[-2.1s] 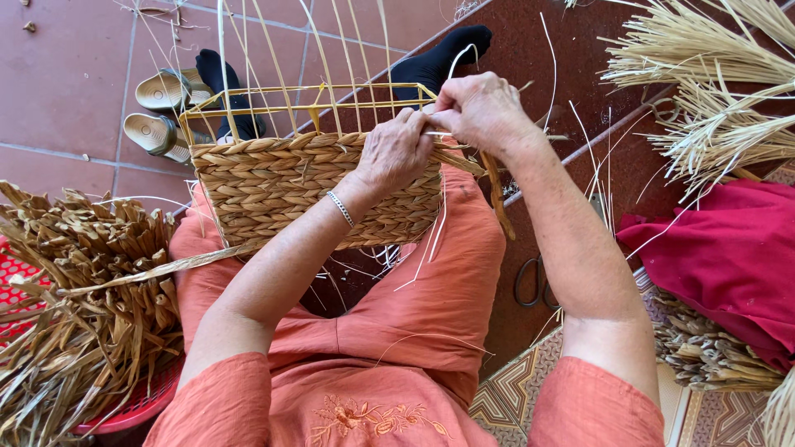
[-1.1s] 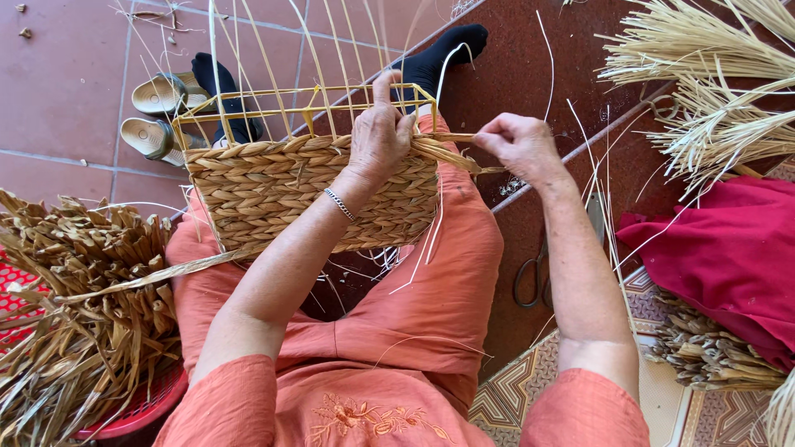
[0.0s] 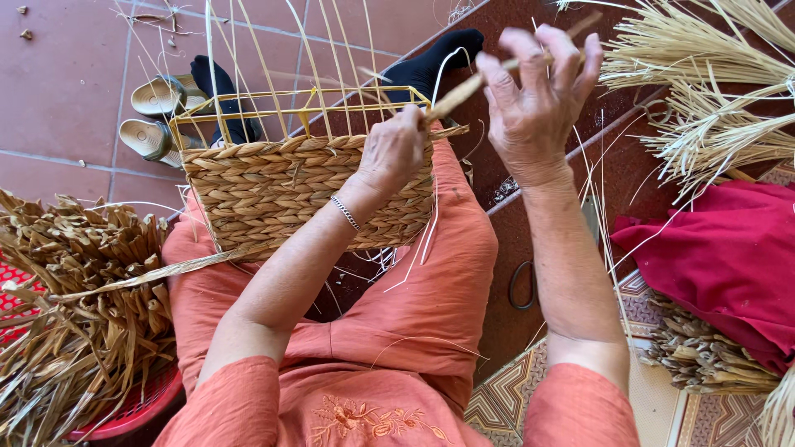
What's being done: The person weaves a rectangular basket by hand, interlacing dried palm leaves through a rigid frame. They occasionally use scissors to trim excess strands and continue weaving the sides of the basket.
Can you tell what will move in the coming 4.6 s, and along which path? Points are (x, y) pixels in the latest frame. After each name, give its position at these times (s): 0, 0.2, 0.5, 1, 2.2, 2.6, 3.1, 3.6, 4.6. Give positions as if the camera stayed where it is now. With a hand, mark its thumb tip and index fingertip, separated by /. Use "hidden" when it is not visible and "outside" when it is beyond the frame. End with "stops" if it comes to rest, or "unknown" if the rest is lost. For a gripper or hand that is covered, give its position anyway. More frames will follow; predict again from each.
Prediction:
woven rectangular basket with yellow frame: (307, 181) (306, 181) (304, 179) (306, 181) (286, 187) (281, 191) (279, 195) (291, 200) (288, 198)
golden dried leaf strand: hidden hidden hidden hidden (379, 128) (489, 116) (449, 67) (284, 202) (278, 211)
brown dried leaf strand: (466, 89) (421, 63) (417, 65) (419, 76) hidden (483, 62) hidden hidden (446, 128)
left hand: (424, 122)/(420, 119) (414, 112)/(403, 96) (418, 111)/(401, 91) (419, 142)/(416, 124) (253, 185)/(258, 176) (253, 184)/(258, 180) (348, 184)/(346, 147) (352, 153)/(378, 148) (363, 158)/(386, 150)
right hand: (493, 75)/(492, 70) (450, 76)/(451, 66) (428, 91)/(433, 84) (419, 111)/(423, 96) (443, 92)/(436, 101) (538, 83)/(520, 83) (413, 103)/(404, 111) (419, 151)/(426, 169) (418, 123)/(420, 128)

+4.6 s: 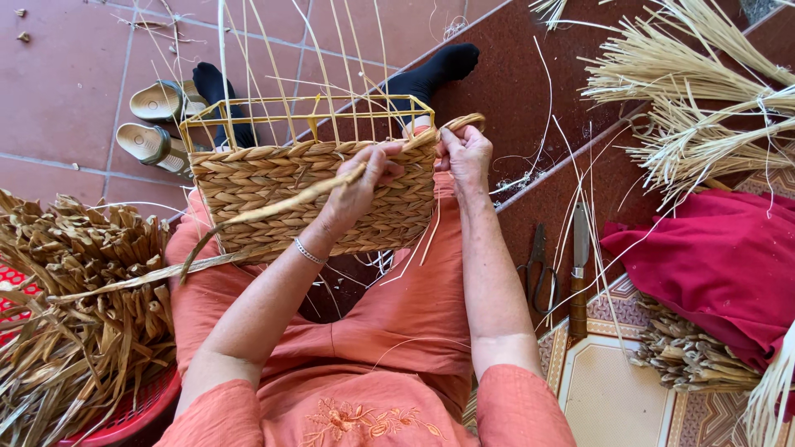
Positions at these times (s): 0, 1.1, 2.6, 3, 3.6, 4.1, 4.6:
golden dried leaf strand: (304, 196) (373, 225) (350, 235) (318, 145) (345, 184) (366, 187) (332, 45)
brown dried leaf strand: (462, 122) hidden (337, 159) hidden hidden hidden (383, 170)
left hand: (388, 146)/(408, 140) (432, 114)/(428, 91) (314, 176)/(330, 192) (392, 131)/(396, 128) (410, 137)/(412, 134) (373, 152)/(364, 86) (352, 150)/(347, 117)
right hand: (436, 117)/(437, 122) (445, 101)/(416, 108) (434, 151)/(417, 124) (418, 114)/(419, 109) (416, 115)/(414, 108) (404, 125)/(404, 124) (408, 125)/(410, 124)

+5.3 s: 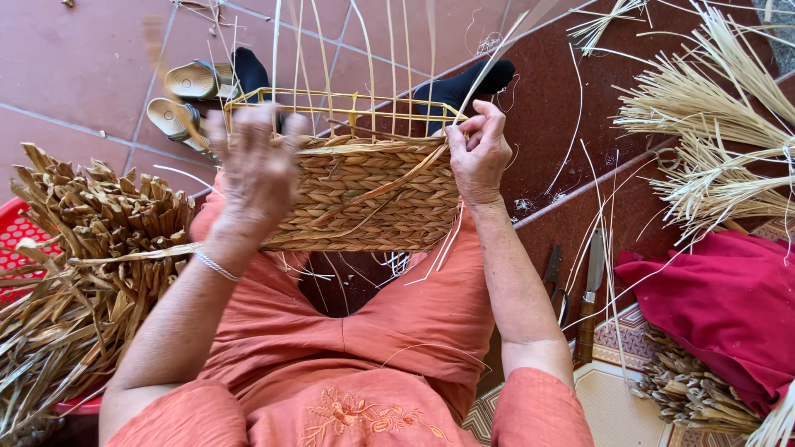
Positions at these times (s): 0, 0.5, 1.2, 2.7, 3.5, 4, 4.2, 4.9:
woven rectangular basket with yellow frame: (342, 181) (344, 180) (343, 180) (361, 162) (349, 163) stops
long pale dried leaf strand: (176, 251) (176, 251) (176, 251) (176, 251) (193, 224) (174, 218) (95, 237) (69, 253)
brown dried leaf strand: (397, 180) (393, 147) (386, 93) hidden hidden hidden hidden hidden
left hand: (292, 161)/(301, 132) (369, 143)/(377, 135) (404, 113)/(416, 120) (194, 176)/(188, 169) (180, 242)/(177, 241) (160, 242)/(169, 241) (113, 233)/(95, 205) (189, 298)/(198, 282)
right hand: (452, 124)/(468, 111) (437, 142)/(434, 132) (436, 128)/(435, 125) (441, 113)/(448, 107) (429, 115)/(438, 112) stops

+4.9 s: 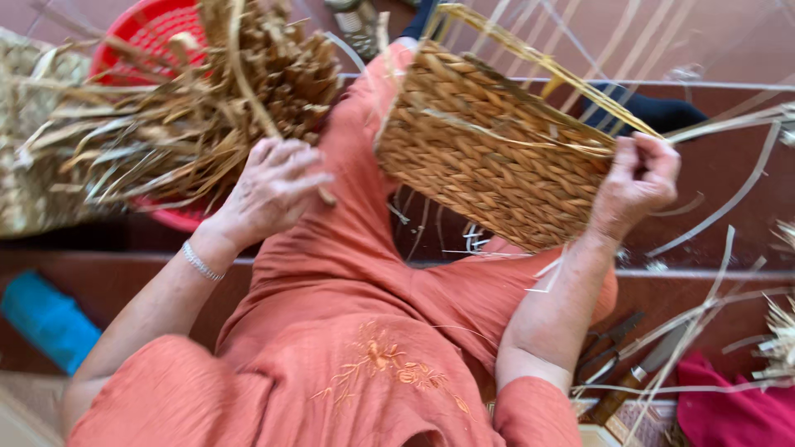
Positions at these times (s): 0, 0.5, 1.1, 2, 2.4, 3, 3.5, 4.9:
woven rectangular basket with yellow frame: (503, 137) (503, 150) (510, 153) (518, 146) (510, 142) (512, 141) (514, 144) (507, 139)
long pale dried leaf strand: (251, 99) (458, 93) (482, 78) (501, 70) (487, 64) (521, 84) (492, 107) (524, 81)
brown dried leaf strand: hidden (553, 154) (568, 132) (593, 96) (626, 95) (625, 101) hidden (616, 50)
left hand: (301, 190)/(318, 180) (505, 150)/(511, 140) (598, 157)/(606, 150) (582, 143)/(601, 132) (623, 104)/(624, 92) (612, 86)/(607, 94) (563, 129)/(586, 102) (578, 105)/(588, 88)
right hand: (628, 135)/(638, 140) (617, 158)/(625, 159) (624, 156)/(634, 156) (619, 135)/(625, 131) (624, 134)/(624, 127) (623, 130)/(629, 122) (603, 137)/(607, 130) (603, 123)/(604, 120)

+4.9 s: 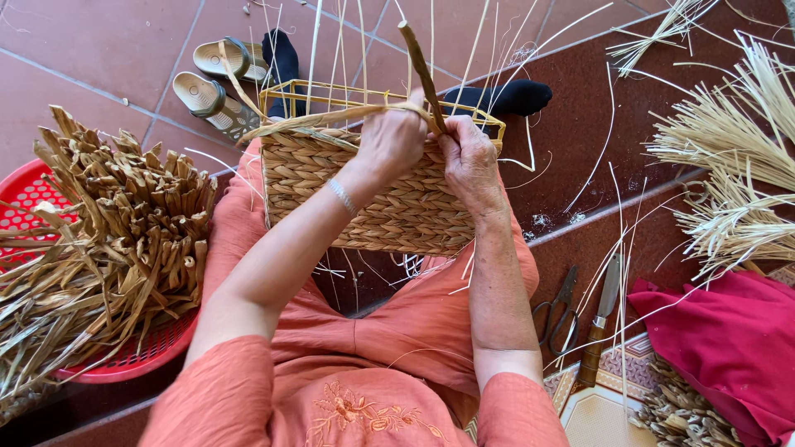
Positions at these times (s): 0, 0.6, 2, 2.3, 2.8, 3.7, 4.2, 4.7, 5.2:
woven rectangular basket with yellow frame: (375, 174) (375, 175) (371, 173) (369, 169) (366, 169) (364, 167) (366, 157) (351, 154) (344, 169)
long pale dried leaf strand: (325, 137) (295, 153) hidden hidden hidden hidden hidden hidden hidden
brown dried leaf strand: (422, 72) (381, 110) hidden hidden hidden hidden hidden hidden hidden
left hand: (421, 123)/(421, 107) (378, 131)/(404, 139) (371, 150)/(385, 136) (374, 156)/(398, 139) (400, 84)/(397, 83) (345, 144)/(347, 133) (184, 129)/(179, 110) (44, 142)/(39, 145) (307, 134)/(299, 130)
right hand: (441, 132)/(440, 129) (431, 130)/(431, 126) (412, 129)/(414, 118) (412, 119)/(413, 111) (409, 121)/(406, 113) (388, 120)/(393, 114) (397, 97)/(403, 95) (381, 95)/(389, 93) (383, 126)/(388, 123)

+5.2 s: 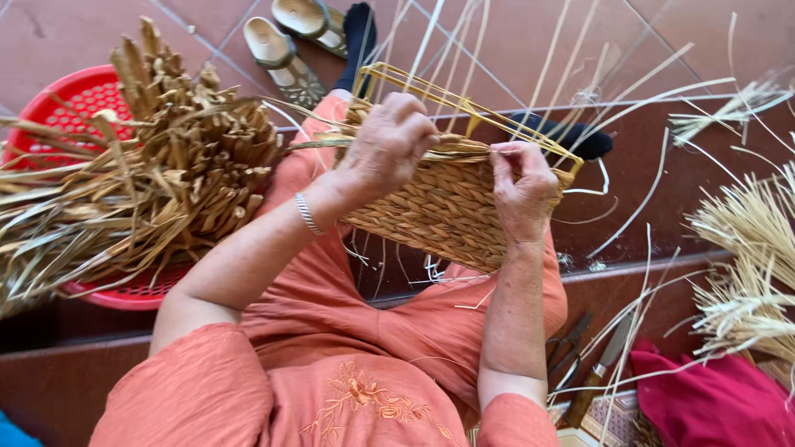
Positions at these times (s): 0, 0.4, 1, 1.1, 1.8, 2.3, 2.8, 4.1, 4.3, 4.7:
left hand: (430, 140)/(425, 134) (485, 156)/(483, 148) (424, 165)/(431, 149) (427, 165)/(433, 147) (445, 159)/(454, 141) (438, 139)/(443, 133) (451, 156)/(467, 136) (470, 136)/(473, 126) (461, 132)/(465, 131) (457, 128)/(458, 124)
right hand: (495, 151)/(502, 149) (497, 171)/(502, 165) (496, 132)/(492, 128) (495, 136)/(489, 132) (484, 135)/(485, 128) (483, 156)/(483, 138) (487, 135)/(496, 127) (472, 145)/(476, 130) (470, 122)/(467, 99) (542, 149)/(563, 123)

